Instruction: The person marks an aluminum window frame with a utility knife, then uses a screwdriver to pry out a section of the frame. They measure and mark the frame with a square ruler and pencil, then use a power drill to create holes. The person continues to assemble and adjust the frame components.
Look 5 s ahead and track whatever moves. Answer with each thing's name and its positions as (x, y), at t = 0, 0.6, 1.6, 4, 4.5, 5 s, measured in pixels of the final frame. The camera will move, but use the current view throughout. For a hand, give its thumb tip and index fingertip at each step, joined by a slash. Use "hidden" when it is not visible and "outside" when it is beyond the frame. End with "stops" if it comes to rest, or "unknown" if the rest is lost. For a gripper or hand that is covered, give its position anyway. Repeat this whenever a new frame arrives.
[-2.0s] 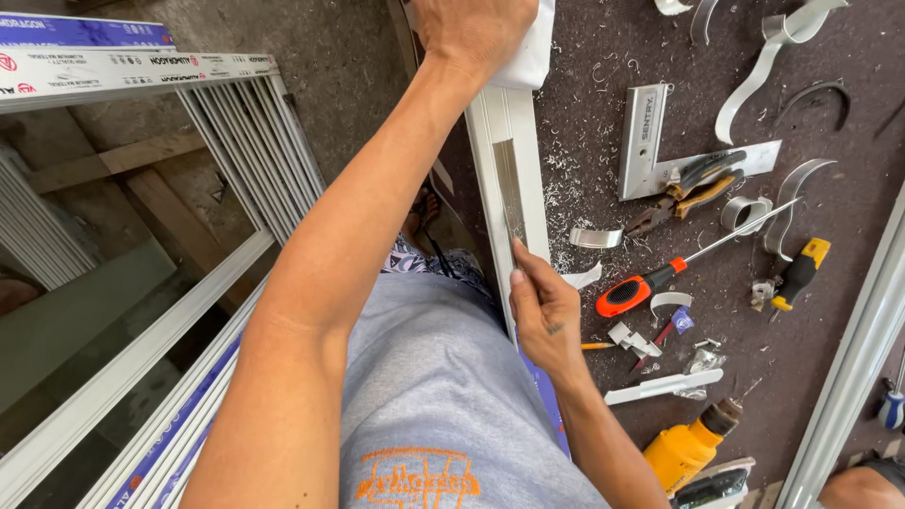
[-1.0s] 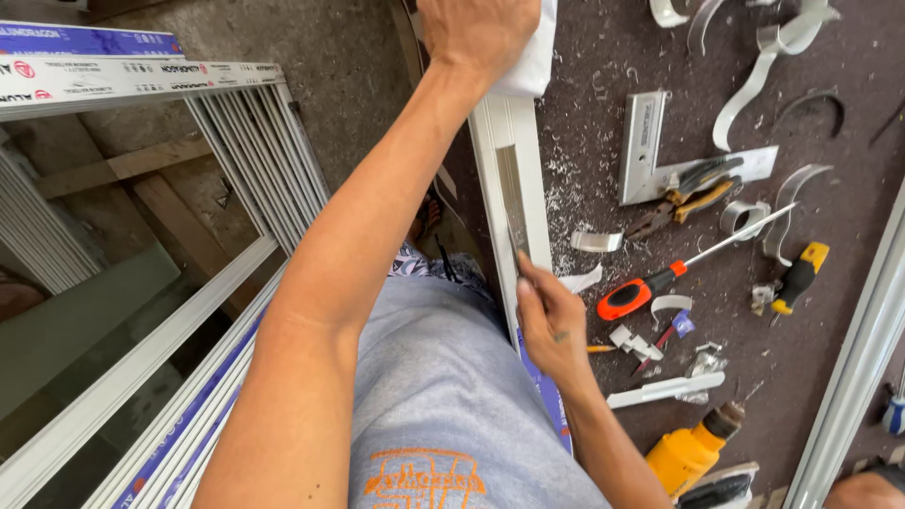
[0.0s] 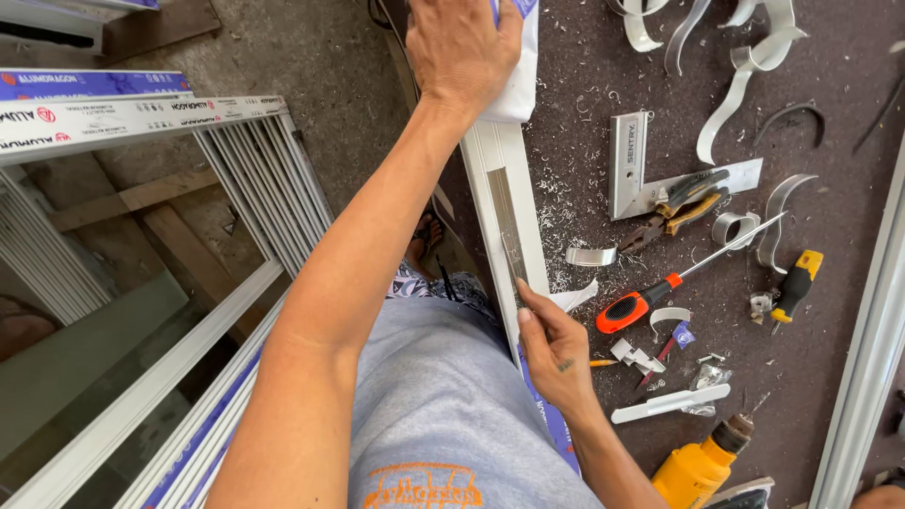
white aluminum window frame with purple film: (512, 238) (511, 239) (501, 238) hidden (526, 204) (543, 209)
flat metal file with dark handle: (516, 280) (516, 271) (502, 223) (594, 357) (582, 335) (593, 332)
left hand: outside outside (498, 15)/outside unknown
right hand: (516, 290)/(512, 260) (514, 280)/(511, 249) (512, 249)/(506, 223) (587, 314)/(580, 324) (584, 314)/(576, 325) (583, 293)/(577, 304)

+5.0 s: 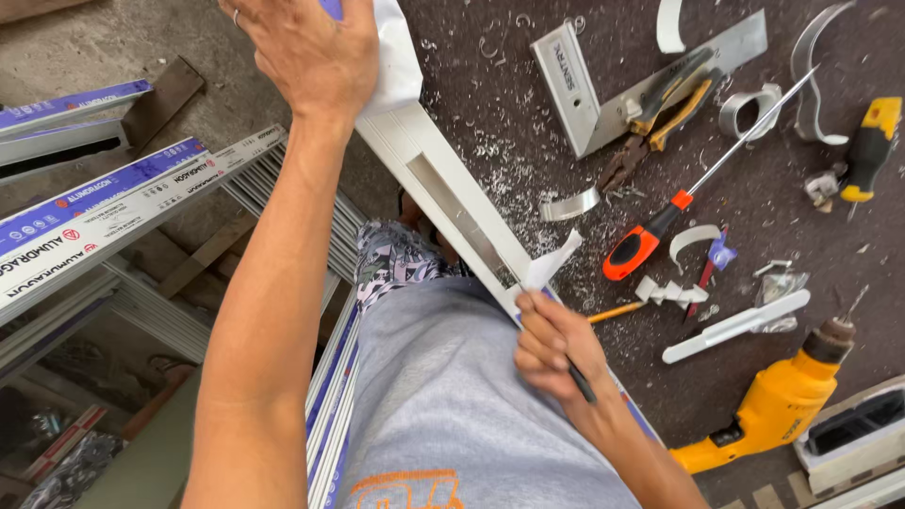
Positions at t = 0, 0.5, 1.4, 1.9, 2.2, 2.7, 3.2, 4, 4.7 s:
white aluminum window frame with purple film: (464, 219) (463, 218) (453, 206) (445, 201) (440, 197) (435, 196) (438, 186) (443, 175) (455, 174)
flat metal file with dark handle: (549, 332) (552, 347) (500, 285) (495, 272) (484, 258) (464, 248) (452, 236) (450, 226) (460, 229)
right hand: (530, 293)/(523, 308) (534, 293)/(524, 306) (505, 267)/(497, 278) (479, 235)/(471, 247) (464, 214)/(454, 225) (449, 199)/(439, 205) (445, 196)/(435, 204) (436, 182)/(425, 189) (450, 188)/(438, 195)

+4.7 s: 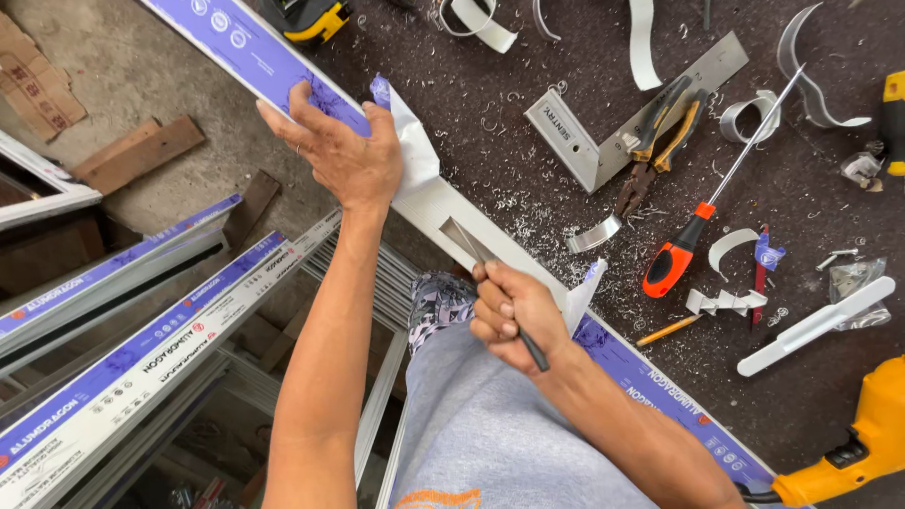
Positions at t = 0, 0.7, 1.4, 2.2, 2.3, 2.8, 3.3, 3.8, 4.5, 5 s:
white aluminum window frame with purple film: (488, 243) (491, 252) (495, 279) (485, 251) (493, 257) (497, 255) (494, 260) (501, 271) (510, 261) (510, 261)
flat metal file with dark handle: (501, 294) (507, 304) (700, 251) (505, 302) (515, 313) (520, 311) (522, 318) (789, 379) (687, 374) (707, 383)
left hand: (370, 105)/(294, 82) (366, 103)/(293, 81) (359, 116)/(289, 93) (359, 114)/(290, 96) (359, 114)/(288, 97) (362, 112)/(290, 94) (364, 115)/(293, 94) (335, 114)/(270, 102) (495, 278)/(469, 227) (538, 354)/(543, 323)
right hand: (486, 258)/(476, 268) (493, 263)/(481, 275) (697, 205)/(677, 230) (497, 272)/(490, 282) (498, 270)/(490, 281) (500, 270)/(490, 282) (511, 285)/(500, 298) (800, 388)/(756, 386) (681, 401)/(674, 372) (697, 406)/(693, 380)

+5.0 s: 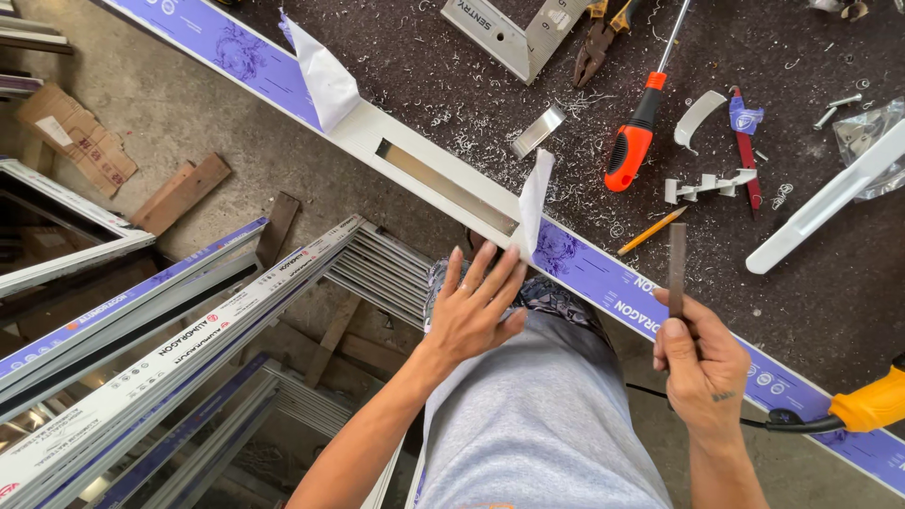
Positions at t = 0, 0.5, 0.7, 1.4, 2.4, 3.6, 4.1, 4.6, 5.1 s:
white aluminum window frame with purple film: (447, 188) (447, 188) (447, 188) (447, 188) (481, 320) (459, 350) (421, 352) (388, 318) (291, 358)
flat metal file with dark handle: (676, 294) (657, 300) (655, 266) (620, 236) hidden hidden hidden hidden hidden
yellow corded power drill: (874, 403) (874, 403) (874, 403) (874, 403) outside outside outside outside outside
left hand: (515, 309)/(511, 274) (513, 318)/(502, 300) (422, 319)/(412, 314) (402, 297)/(402, 284) (417, 267)/(438, 225) (360, 277)/(384, 224) (326, 263)/(247, 243) (289, 235)/(211, 222) (212, 214)/(10, 227)
right hand: (670, 320)/(663, 296) (653, 332)/(644, 307) (648, 300)/(650, 270) (602, 235)/(636, 201) (887, 453)/outside outside outside (883, 482)/outside (747, 398)/(771, 398)

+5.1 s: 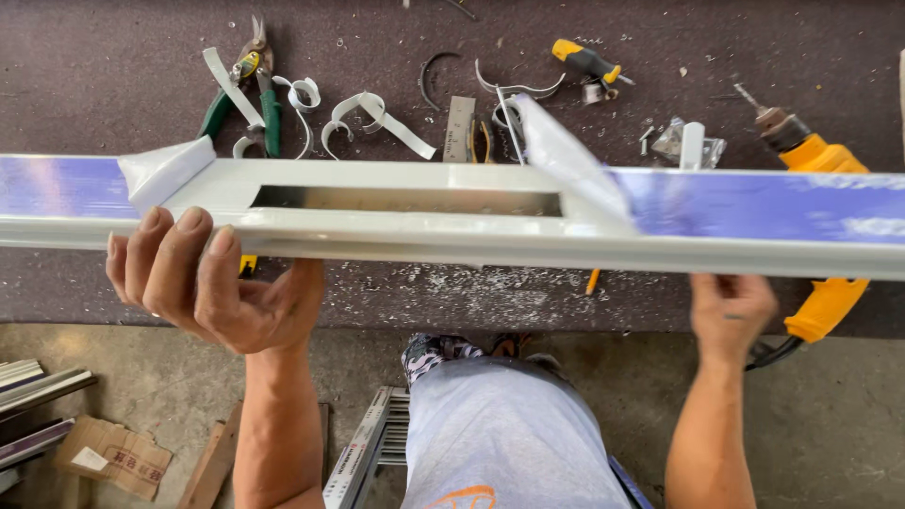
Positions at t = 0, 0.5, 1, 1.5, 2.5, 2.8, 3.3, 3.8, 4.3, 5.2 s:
white aluminum window frame with purple film: (407, 205) (397, 105) (251, 8) (335, 11) (346, 118) (469, 120) (472, 102) (397, 219) (388, 229) (387, 240)
steel try square ruler: (460, 134) (460, 134) (399, 164) (501, 401) outside (393, 49) (372, 86) (443, 166) (473, 197) (498, 175)
orange pencil: (593, 281) (593, 281) (593, 281) (593, 281) (593, 281) (593, 281) (601, 275) (633, 382) (623, 378) (608, 353)
left hand: (322, 230)/(247, 242) (299, 154)/(192, 119) (221, 141)/(103, 95) (284, 189)/(135, 110) (337, 228)/(281, 145) (359, 142)/(348, 124) (346, 189)/(329, 153) (403, 267)/(397, 264) (442, 323)/(466, 296) (451, 316)/(483, 298)
right hand: (698, 257)/(711, 247) (468, 239)/(468, 229) (409, 228)/(402, 197) (494, 382)/(572, 375) (381, 185)/(351, 193) (385, 193)/(376, 195) (585, 279)/(605, 281) (615, 371)/(604, 352) (602, 366)/(589, 345) (608, 359)/(625, 335)

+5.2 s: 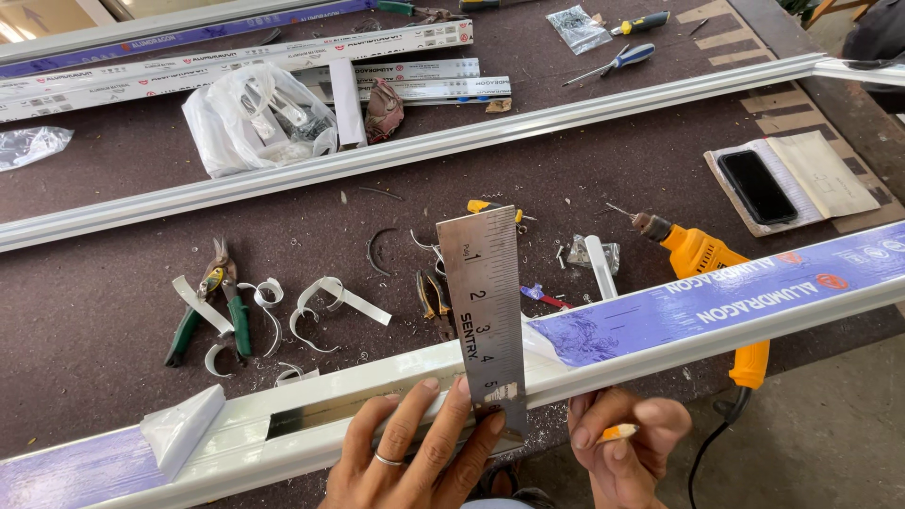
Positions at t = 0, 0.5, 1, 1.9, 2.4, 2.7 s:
white aluminum window frame with purple film: (389, 393) (386, 400) (388, 414) (392, 414) (387, 412) (385, 410)
steel try square ruler: (485, 322) (477, 334) (488, 360) (467, 378) (465, 369) (463, 368)
orange pencil: (617, 433) (586, 464) (554, 453) (545, 463) stops
left hand: (469, 450)/(494, 423) (474, 454)/(493, 430) (484, 463)/(498, 440) (481, 462)/(490, 444) (472, 468)/(492, 444) (470, 470)/(489, 444)
right hand: (623, 444)/(628, 416) (602, 494)/(606, 479) (558, 472)/(571, 462) (530, 451)/(541, 470) (537, 458)/(550, 465) (533, 456)/(547, 460)

